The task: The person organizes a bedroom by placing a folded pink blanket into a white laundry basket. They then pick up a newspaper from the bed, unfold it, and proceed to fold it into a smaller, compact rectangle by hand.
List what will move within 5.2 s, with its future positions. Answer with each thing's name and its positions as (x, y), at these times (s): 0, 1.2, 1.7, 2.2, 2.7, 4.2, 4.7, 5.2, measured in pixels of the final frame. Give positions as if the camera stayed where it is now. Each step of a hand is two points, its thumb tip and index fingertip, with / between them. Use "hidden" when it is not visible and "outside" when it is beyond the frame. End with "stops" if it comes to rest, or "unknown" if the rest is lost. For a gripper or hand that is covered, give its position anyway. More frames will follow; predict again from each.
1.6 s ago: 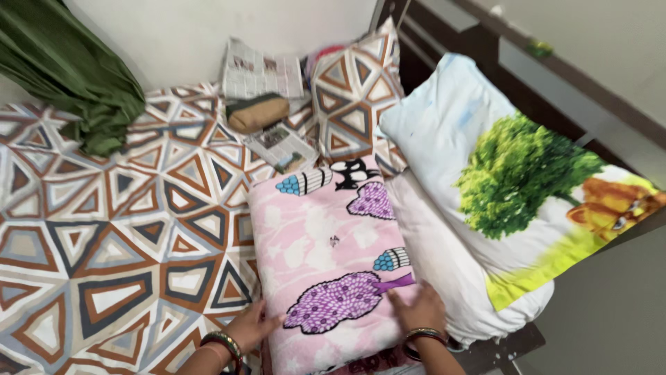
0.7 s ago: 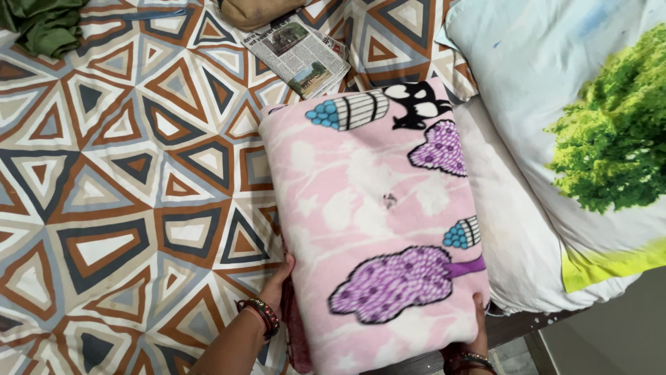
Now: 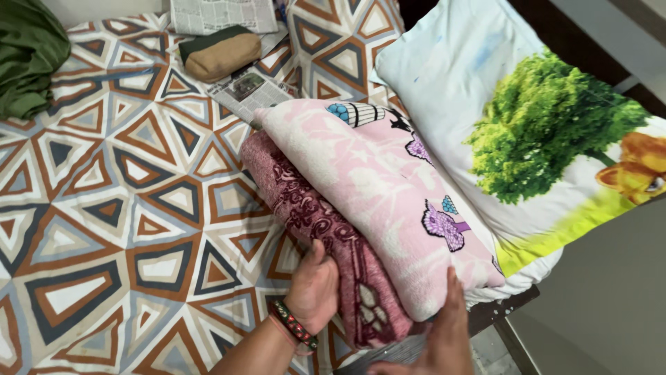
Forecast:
folded pink and maroon blankets: (369, 214) (372, 248) (538, 368) outside outside outside outside outside
left hand: (315, 240)/(365, 237) (339, 251)/(356, 252) (438, 354)/(447, 352) outside outside outside outside outside
right hand: (371, 360)/(453, 270) outside/(411, 346) outside outside outside outside outside outside

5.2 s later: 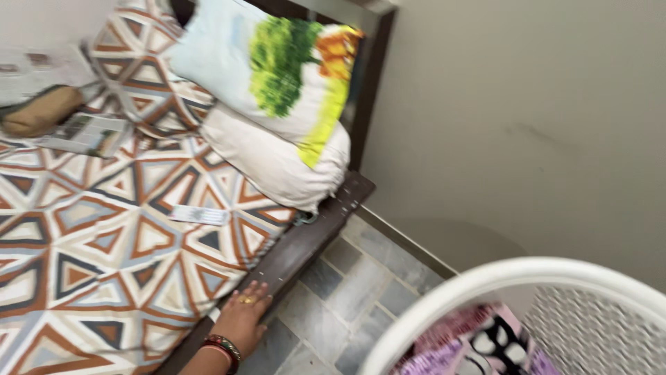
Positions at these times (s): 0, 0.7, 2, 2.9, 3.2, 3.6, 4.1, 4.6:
white remote control: (200, 215) (200, 215) (196, 215) (307, 44) (325, 37) (330, 38) (334, 34) (329, 22)
left hand: (259, 329)/(268, 298) (162, 264)/(165, 245) (165, 218)/(168, 208) (277, 91)/(273, 54) (310, 72)/(306, 41) (325, 77)/(320, 48) (288, 91)/(283, 61) (201, 104)/(188, 68)
right hand: outside/(455, 353) (234, 251)/(240, 241) (197, 210)/(205, 213) (322, 34)/(321, 44) (337, 24)/(337, 34) (334, 42)/(352, 29) (327, 37)/(347, 21) (248, 51)/(259, 22)

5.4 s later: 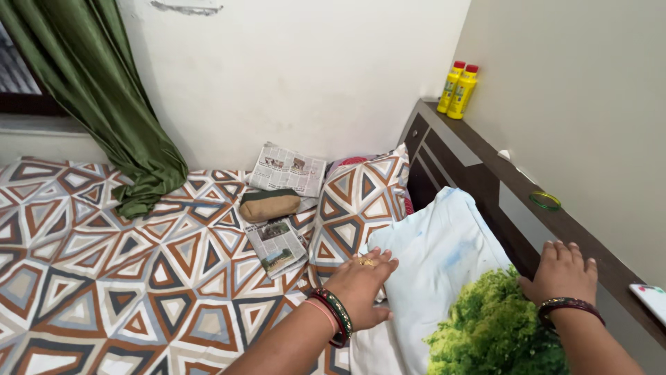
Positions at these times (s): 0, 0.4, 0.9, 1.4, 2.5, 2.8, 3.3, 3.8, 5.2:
yellow bottle with red cap: (450, 87) (450, 87) (450, 87) (450, 87) (450, 87) (450, 87) (450, 87) (450, 63) (449, 92)
yellow bottle with red cap: (463, 92) (463, 92) (463, 92) (463, 92) (463, 92) (463, 92) (463, 92) (456, 69) (457, 95)
left hand: (388, 317)/(394, 261) (385, 273)/(391, 231) (433, 202)/(442, 178) (475, 192)/(489, 166) (458, 153)/(460, 147) (455, 149)/(447, 138) (464, 129)/(431, 114) (462, 130)/(437, 108) (358, 193)/(357, 181)
right hand: (520, 280)/(551, 241) (542, 260)/(561, 241) (555, 263)/(590, 251) (540, 256)/(566, 246) (461, 170)/(461, 157) (458, 154)/(458, 149) (458, 164)/(461, 148) (451, 158)/(466, 134) (445, 158)/(459, 141)

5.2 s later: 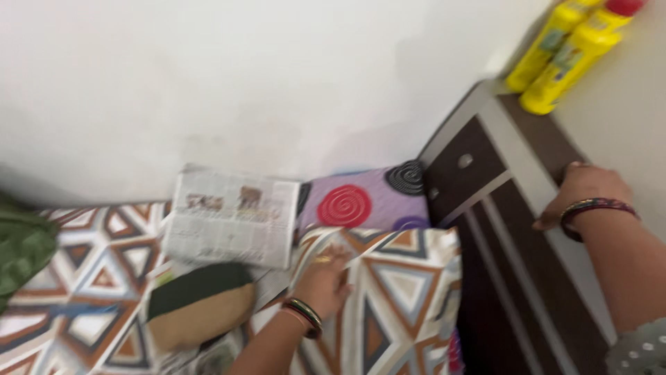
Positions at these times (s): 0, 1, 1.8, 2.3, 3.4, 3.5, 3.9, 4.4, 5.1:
green and tan pouch: (201, 305) (205, 296) (441, 192) (642, 169) (643, 151) stops
geometric patterned pillow: (380, 302) (380, 302) (380, 302) (380, 302) (380, 302) (380, 302) (381, 304) (350, 225) (413, 244)
left hand: (349, 288)/(349, 252) (220, 295)/(228, 297) (406, 225)/(404, 205) outside/(634, 175) (415, 359)/(426, 292) (410, 360)/(411, 289) (382, 339)/(353, 271) (266, 257)/(280, 248) (377, 266)/(344, 238)
right hand: (541, 226)/(578, 179) (279, 318)/(269, 293) (467, 235)/(470, 225) outside (510, 336)/(597, 307) (444, 371)/(507, 326) (401, 374)/(443, 366) (383, 316)/(398, 271) (415, 284)/(446, 252)

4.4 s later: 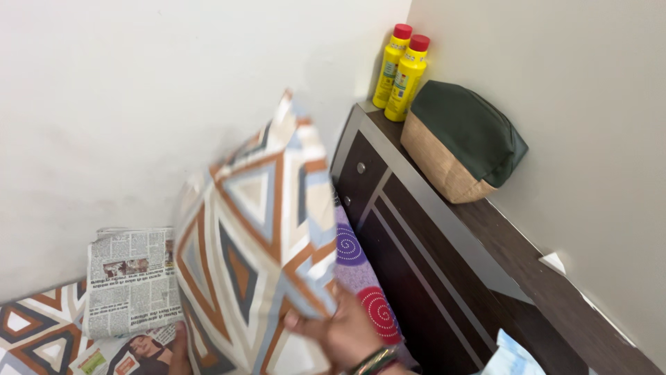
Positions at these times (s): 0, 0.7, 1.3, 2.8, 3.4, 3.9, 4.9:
geometric patterned pillow: (258, 255) (327, 262) (316, 259) (350, 251) (322, 219) stops
large folded newspaper: (131, 281) (131, 281) (131, 281) (131, 281) (131, 281) (155, 278) (195, 363)
newspaper with woman's photo: (125, 356) (125, 356) (125, 356) (125, 356) (125, 356) outside outside
left hand: (188, 311)/(205, 300) (301, 287)/(268, 272) (330, 317)/(303, 262) outside/(300, 344) outside outside outside
right hand: (290, 320)/(301, 280) (338, 293)/(358, 258) (329, 288)/(350, 257) (355, 287)/(370, 258) outside (171, 339)/(164, 313) outside

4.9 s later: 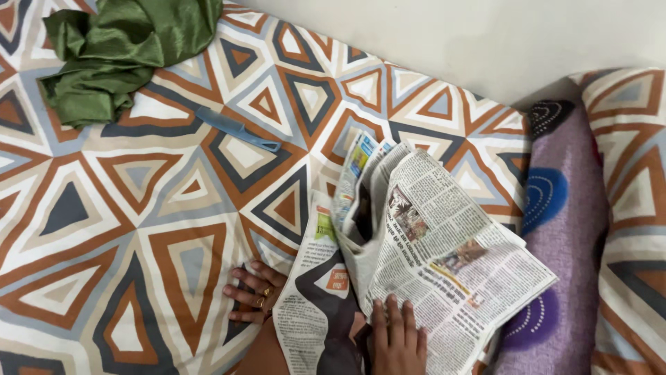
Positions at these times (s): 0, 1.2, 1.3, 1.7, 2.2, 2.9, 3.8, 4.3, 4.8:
large folded newspaper: (442, 260) (443, 338) (456, 354) outside outside hidden hidden outside hidden
newspaper with woman's photo: (321, 297) (325, 370) (327, 372) outside (375, 356) outside outside stops
left hand: (262, 262)/(243, 256) (307, 311)/(252, 259) (296, 353)/(265, 280) outside outside unknown
right hand: (375, 330)/(380, 299) outside outside outside outside unknown

